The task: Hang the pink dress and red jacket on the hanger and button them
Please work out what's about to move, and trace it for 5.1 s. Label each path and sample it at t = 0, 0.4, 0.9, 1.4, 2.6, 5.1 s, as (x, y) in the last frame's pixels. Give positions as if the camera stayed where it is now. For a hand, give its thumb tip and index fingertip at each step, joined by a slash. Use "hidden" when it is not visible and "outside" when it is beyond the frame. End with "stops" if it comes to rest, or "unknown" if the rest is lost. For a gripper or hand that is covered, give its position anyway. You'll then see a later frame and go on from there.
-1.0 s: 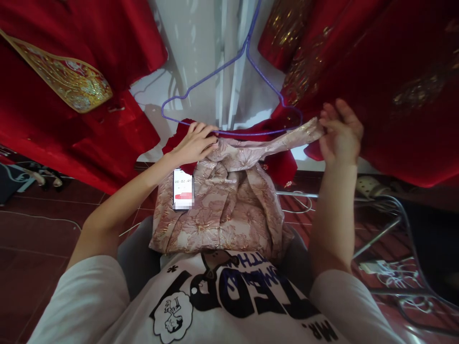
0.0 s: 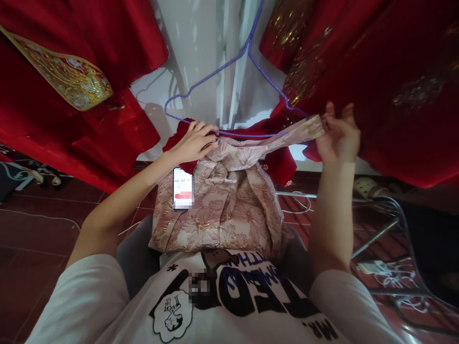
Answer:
red jacket with floral clasps: (244, 134) (244, 134) (244, 134) (244, 134) (244, 134) (233, 113)
left hand: (215, 146)/(215, 146) (216, 145)/(214, 147) (220, 144)/(217, 146) (206, 130)/(201, 133) unknown
right hand: (323, 126)/(338, 107) (325, 122)/(342, 104) (295, 91)/(306, 77) (273, 99)/(276, 104) (283, 92)/(279, 107) (261, 114)/(268, 99)

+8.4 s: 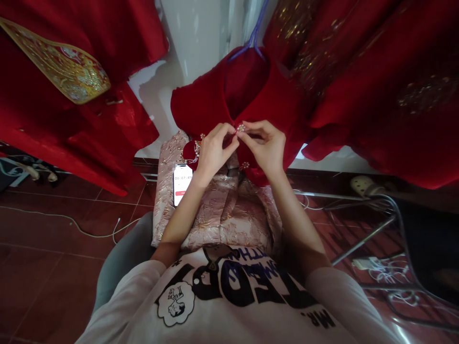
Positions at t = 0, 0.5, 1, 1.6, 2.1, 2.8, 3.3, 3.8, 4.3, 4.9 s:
left hand: (233, 137)/(236, 137) (235, 136)/(238, 138) (232, 137)/(243, 128) (235, 139)/(242, 135) (197, 123)/(202, 138) (209, 139)/(211, 141) (206, 143)/(211, 139) (207, 142)/(209, 137) (200, 155)/(204, 154) (202, 164)/(208, 163)
right hand: (237, 133)/(240, 126) (238, 133)/(240, 124) (234, 150)/(239, 117) (262, 144)/(266, 135) (218, 157)/(223, 146) (215, 144)/(216, 139) (215, 143)/(216, 138) (217, 148)/(217, 143) (241, 155)/(239, 156) (235, 168)/(235, 164)

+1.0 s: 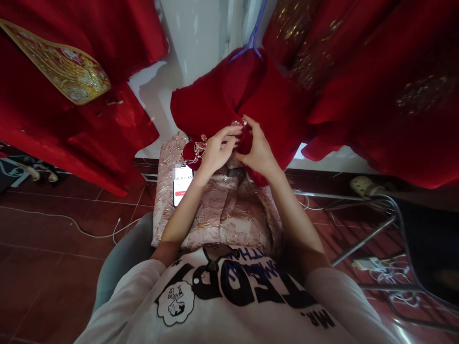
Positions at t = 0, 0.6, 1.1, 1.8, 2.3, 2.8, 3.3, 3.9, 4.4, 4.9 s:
left hand: (232, 137)/(243, 128) (235, 139)/(242, 135) (197, 124)/(202, 138) (209, 139)/(211, 141) (206, 143)/(211, 139) (207, 142)/(209, 138) (200, 155)/(204, 155) (202, 164)/(208, 163) (202, 163)/(205, 163) unknown
right hand: (234, 150)/(239, 118) (261, 144)/(266, 135) (217, 157)/(223, 146) (215, 145)/(216, 139) (215, 143)/(216, 139) (217, 148)/(217, 143) (241, 155)/(239, 156) (235, 168)/(234, 164) (214, 172)/(222, 167) (212, 161)/(216, 161)

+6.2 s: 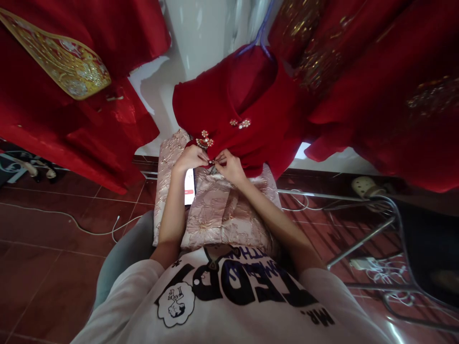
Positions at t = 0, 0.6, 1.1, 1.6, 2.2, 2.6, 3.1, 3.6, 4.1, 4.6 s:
red jacket with floral clasps: (240, 116) (241, 116) (240, 116) (239, 117) (239, 116) (240, 116) (245, 115) (248, 119) (245, 101) (249, 98)
left hand: (204, 165)/(208, 163) (209, 166)/(207, 163) (211, 165)/(210, 160) (221, 149)/(218, 143) (209, 137)/(212, 137) (221, 134)/(219, 146) (242, 121)/(244, 117) (244, 114)/(251, 116) (217, 106)/(210, 103) (234, 102)/(228, 81)
right hand: (216, 162)/(217, 160) (219, 157)/(224, 156) (223, 154)/(227, 153) (231, 148)/(235, 147) (231, 149)/(235, 147) (235, 146)/(238, 145) (250, 136)/(254, 135) (259, 105)/(252, 101) (244, 110)/(272, 97) (268, 102)/(284, 98)

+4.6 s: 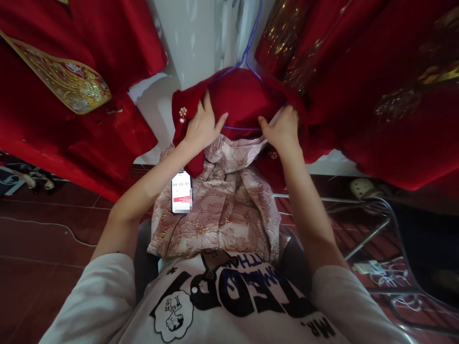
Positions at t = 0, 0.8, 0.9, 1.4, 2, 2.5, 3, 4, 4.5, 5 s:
red jacket with floral clasps: (237, 110) (236, 113) (236, 114) (239, 136) stops
left hand: (225, 113)/(219, 94) (217, 95)/(216, 97) (210, 88)/(203, 99) (201, 101)/(186, 112) (171, 109)/(172, 115) (171, 117)/(170, 123) (194, 147)/(197, 148) (204, 142)/(214, 141) stops
right hand: (257, 112)/(272, 108) (272, 124)/(283, 122) (279, 120)/(291, 124) (292, 109)/(283, 111) (303, 120)/(293, 120) (296, 128)/(289, 131) (288, 153)/(290, 148) (340, 121)/(350, 113) (341, 121)/(350, 115) (324, 116)/(326, 109)

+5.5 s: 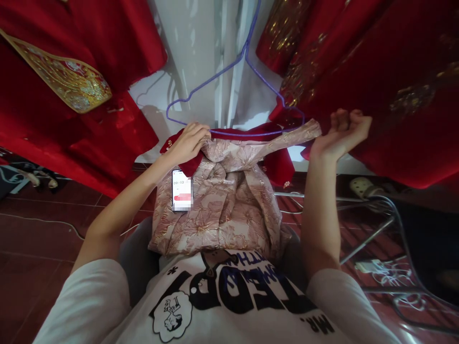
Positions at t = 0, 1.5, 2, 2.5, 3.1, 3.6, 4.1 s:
left hand: (201, 141)/(212, 140) (201, 132)/(208, 131) (164, 116)/(156, 106) (194, 91)/(192, 81) (180, 132)/(175, 125) (180, 123)/(173, 126) unknown
right hand: (353, 120)/(353, 117) (274, 106)/(280, 96) (283, 96)/(279, 100) (276, 100)/(277, 98) (311, 120)/(309, 111) (272, 155)/(275, 148) (292, 131)/(288, 129)

